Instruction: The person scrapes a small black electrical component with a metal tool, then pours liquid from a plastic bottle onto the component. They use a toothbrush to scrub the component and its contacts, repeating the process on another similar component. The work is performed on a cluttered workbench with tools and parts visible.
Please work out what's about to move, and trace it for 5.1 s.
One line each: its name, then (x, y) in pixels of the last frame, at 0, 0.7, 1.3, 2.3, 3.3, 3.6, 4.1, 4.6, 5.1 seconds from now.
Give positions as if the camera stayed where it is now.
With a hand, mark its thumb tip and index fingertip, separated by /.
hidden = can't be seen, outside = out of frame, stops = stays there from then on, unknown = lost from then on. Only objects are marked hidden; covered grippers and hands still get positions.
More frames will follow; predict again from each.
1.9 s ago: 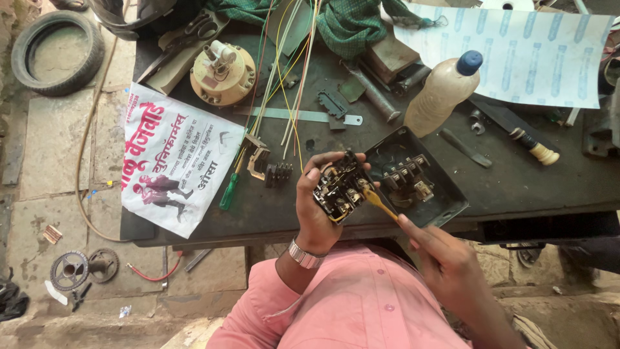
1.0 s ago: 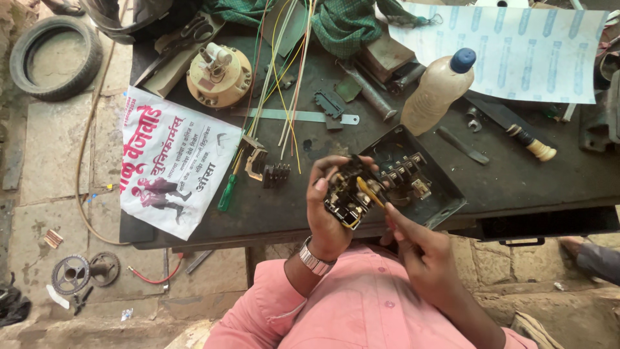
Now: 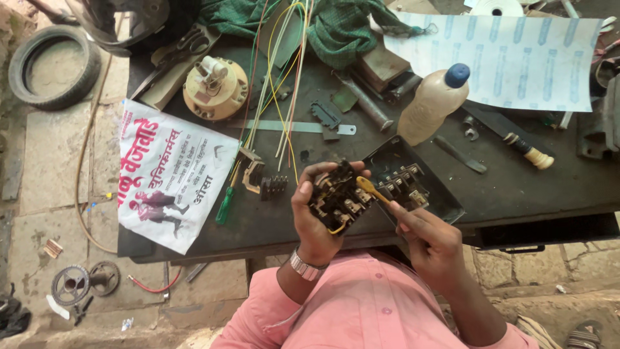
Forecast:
black electrical contactor block with yellow wire: (341, 198) (351, 205) (356, 207) (382, 208) (386, 220) (388, 221) (388, 220) (385, 225) (386, 227)
yellow toothbrush: (380, 197) (385, 191) (398, 142) (436, 207) (397, 208) (404, 198) (427, 202) (421, 215) (436, 215)
left hand: (306, 181)/(332, 166) (317, 185)/(345, 172) (334, 190)/(351, 177) (351, 170)/(398, 174) (356, 179)/(401, 187) (359, 183)/(403, 192) (404, 225)/(408, 196) (410, 234)/(412, 198) (406, 237)/(412, 201)
right hand: (409, 228)/(396, 205) (413, 226)/(398, 202) (431, 175)/(420, 151) (470, 217)/(455, 199) (440, 215)/(420, 203) (444, 201)/(428, 191) (459, 203)/(453, 191) (453, 219)/(442, 205) (474, 220)/(462, 205)

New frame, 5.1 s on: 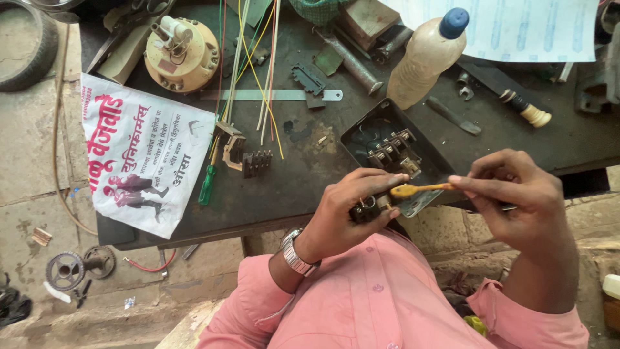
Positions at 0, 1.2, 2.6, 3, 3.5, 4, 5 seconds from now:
black electrical contactor block with yellow wire: (372, 206) (374, 205) (330, 195) (298, 182) (302, 182) (312, 177) (342, 159)
yellow toothbrush: (426, 188) (420, 201) (361, 176) (357, 204) (354, 216) (361, 177) (338, 150)
left hand: (394, 215)/(400, 176) (389, 217)/(399, 178) (312, 174)/(325, 163) (271, 163)/(293, 153) (273, 163)/(300, 151) (285, 166)/(302, 149) (312, 156)/(310, 129)
right hand: (467, 191)/(455, 176) (469, 204)/(458, 192) (392, 206)/(381, 191) (388, 221)/(377, 205) (387, 221)/(372, 209) (405, 191)/(390, 182) (339, 179)/(347, 145)

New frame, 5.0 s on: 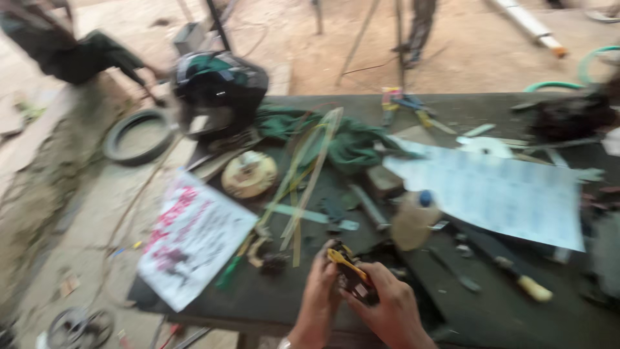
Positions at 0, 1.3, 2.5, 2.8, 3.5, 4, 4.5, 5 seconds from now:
black electrical contactor block with yellow wire: (353, 276) (342, 284) (335, 279) (333, 283) (335, 288) (339, 291) (345, 293) (355, 297)
yellow toothbrush: (351, 267) (371, 292) (366, 304) (367, 302) (390, 290) (375, 301) stops
left hand: (330, 264)/(334, 245) (316, 247)/(360, 255) (307, 250)/(333, 245) (308, 253)/(334, 248) (308, 258)/(335, 254) (315, 260)/(341, 257) (320, 262)/(348, 262) (334, 265)/(358, 263)
right hand: (346, 292)/(359, 265) (393, 294)/(390, 284) (393, 306)/(391, 295) (396, 306)/(393, 293) (406, 295)/(404, 284) (407, 303)/(404, 293) (407, 297)/(404, 291) (415, 306)/(408, 293)

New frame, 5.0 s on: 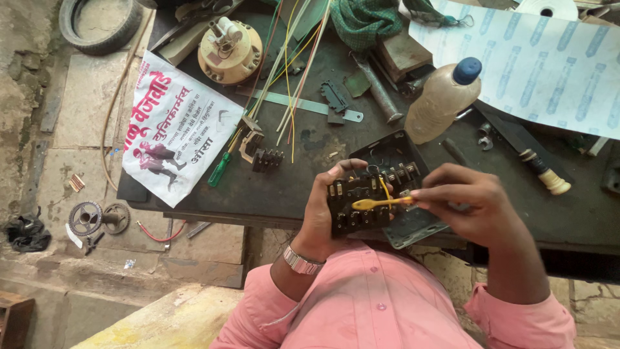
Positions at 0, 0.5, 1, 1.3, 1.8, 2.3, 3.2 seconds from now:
black electrical contactor block with yellow wire: (359, 202) (350, 201) (357, 204) (350, 206) stops
yellow toothbrush: (387, 202) (401, 195) (363, 204) (384, 191) (359, 200) (377, 191) (373, 203)
left hand: (333, 169)/(364, 164) (325, 168)/(356, 165) (333, 172)/(362, 170) (328, 171)/(359, 171) (328, 171)/(371, 171) (322, 172)/(370, 168) (320, 171)/(366, 169)
right hand: (429, 206)/(422, 194) (432, 199)/(418, 188) (412, 207)/(396, 196) (417, 197)/(402, 188) (411, 205)/(391, 195) (410, 198)/(391, 185) (411, 211)/(400, 200)

